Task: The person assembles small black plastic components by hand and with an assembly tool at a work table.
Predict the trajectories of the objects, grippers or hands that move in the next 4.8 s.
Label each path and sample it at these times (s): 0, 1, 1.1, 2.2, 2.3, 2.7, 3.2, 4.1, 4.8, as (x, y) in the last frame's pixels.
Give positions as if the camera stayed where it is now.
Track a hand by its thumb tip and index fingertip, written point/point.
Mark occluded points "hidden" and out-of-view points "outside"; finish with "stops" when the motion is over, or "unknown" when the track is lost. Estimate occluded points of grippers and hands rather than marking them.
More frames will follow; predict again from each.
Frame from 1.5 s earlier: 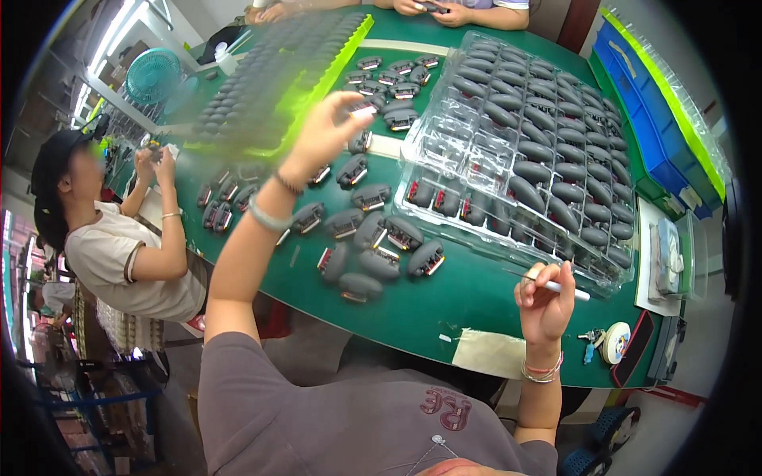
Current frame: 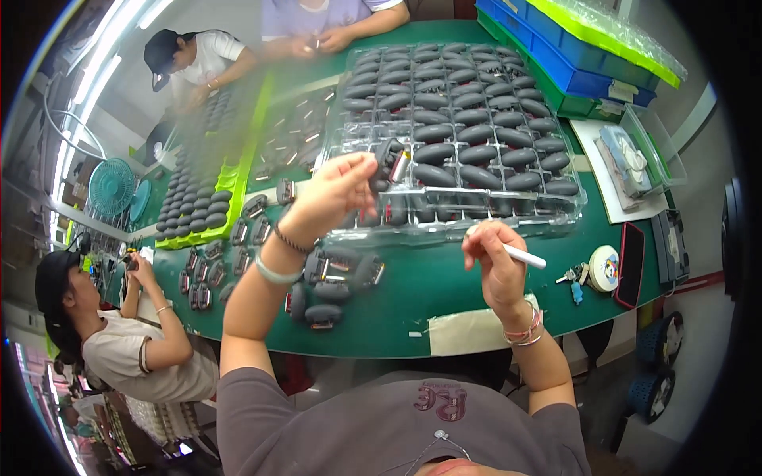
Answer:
black oval plastic component: (391, 164) (382, 218) (380, 220) (398, 242) (399, 243) (407, 252) (410, 254) (406, 249) (411, 256)
white-handled pick tool: (510, 251) (392, 291) (391, 290) (481, 261) (479, 261) (482, 257) (479, 248) (481, 254) (482, 271)
left hand: (370, 163)/(382, 167) (390, 233)/(378, 203) (389, 234)/(377, 203) (405, 266)/(398, 226) (406, 267)/(399, 227) (412, 275)/(407, 232) (413, 277)/(413, 233) (411, 271)/(407, 226) (409, 281)/(412, 242)
right hand: (486, 230)/(473, 243) (406, 311)/(414, 296) (410, 309)/(418, 298) (491, 245)/(469, 256) (491, 245)/(468, 256) (493, 234)/(467, 257) (488, 219)/(472, 247) (501, 227)/(473, 252) (495, 252)/(471, 268)

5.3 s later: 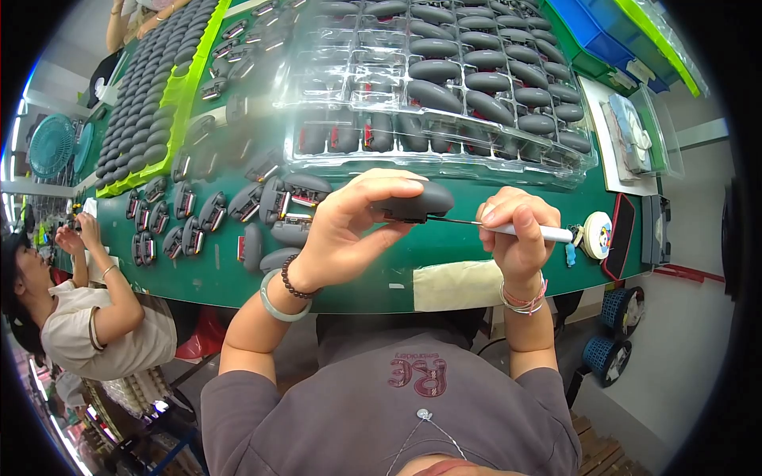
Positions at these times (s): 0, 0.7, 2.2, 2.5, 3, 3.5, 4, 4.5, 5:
black oval plastic component: (413, 201) (414, 201) (401, 183) stops
white-handled pick tool: (502, 227) (500, 220) (497, 197) (498, 198) (499, 233) (499, 233) (494, 214) (501, 214) (497, 232)
left hand: (402, 230)/(418, 188) (405, 228)/(417, 181) (406, 213)/(400, 154) (405, 215)/(399, 153) (406, 217)/(400, 159) (406, 219)/(405, 162) (407, 226)/(405, 166) (405, 220)/(402, 162) (401, 218)/(405, 166)
right hand: (525, 210)/(488, 223) (526, 195)/(486, 214) (526, 168)/(493, 190) (527, 169)/(496, 193) (530, 221)/(493, 226) (513, 219)/(485, 222) (519, 190)/(485, 211) (530, 190)/(497, 209) (513, 217)/(485, 223)

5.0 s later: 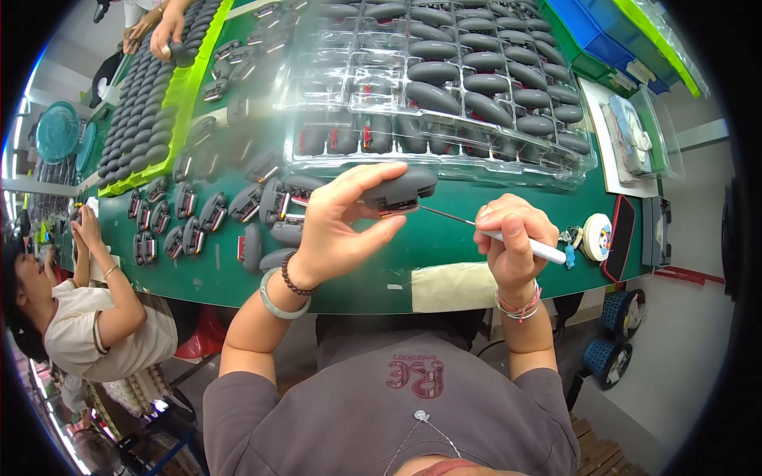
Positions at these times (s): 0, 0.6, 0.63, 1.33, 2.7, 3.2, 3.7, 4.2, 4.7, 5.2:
white-handled pick tool: (494, 232) (495, 213) (495, 212) (493, 218) (494, 219) (494, 219) (494, 220) (496, 224) (504, 217) (496, 222)
right hand: (510, 217)/(482, 224) (516, 191)/(485, 211) (517, 189)/(486, 210) (515, 194)/(482, 213) (515, 195)/(481, 214) (516, 195)/(483, 213) (516, 195)/(481, 216) (512, 200)/(480, 219) (531, 190)/(498, 213) (513, 197)/(480, 215)

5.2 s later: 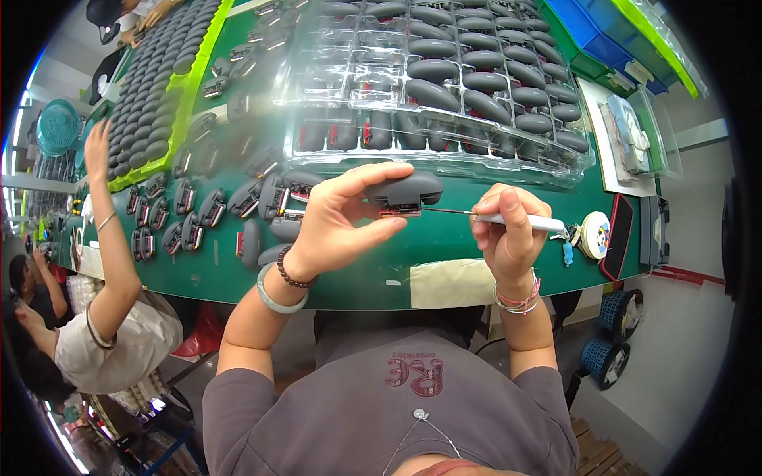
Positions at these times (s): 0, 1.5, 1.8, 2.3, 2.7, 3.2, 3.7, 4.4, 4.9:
white-handled pick tool: (495, 218) (491, 213) (489, 208) (482, 196) (485, 195) (489, 203) (489, 212) stops
left hand: (400, 224)/(407, 168) (397, 213)/(399, 162) (398, 218)/(400, 164) (397, 222)/(406, 169) (402, 213)/(400, 152) (400, 215)/(405, 162) stops
right hand: (512, 193)/(479, 211) (508, 191)/(476, 209) (510, 184)/(477, 205) (501, 166)/(476, 195) (509, 168)/(477, 190) (506, 176)/(476, 197) (506, 194)/(476, 207) (509, 190)/(476, 206) (509, 188)/(477, 206)

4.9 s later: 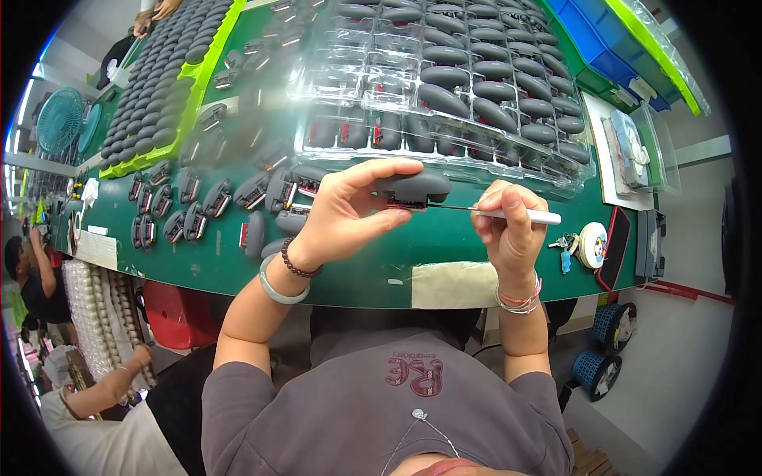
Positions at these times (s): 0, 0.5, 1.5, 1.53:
black oval plastic component: (412, 188) (409, 183) (403, 174) (404, 175)
white-handled pick tool: (495, 213) (491, 207) (494, 197) (494, 197)
right hand: (514, 192)/(482, 209) (514, 184)/(483, 207) (522, 171)/(489, 189) (522, 171)/(489, 189)

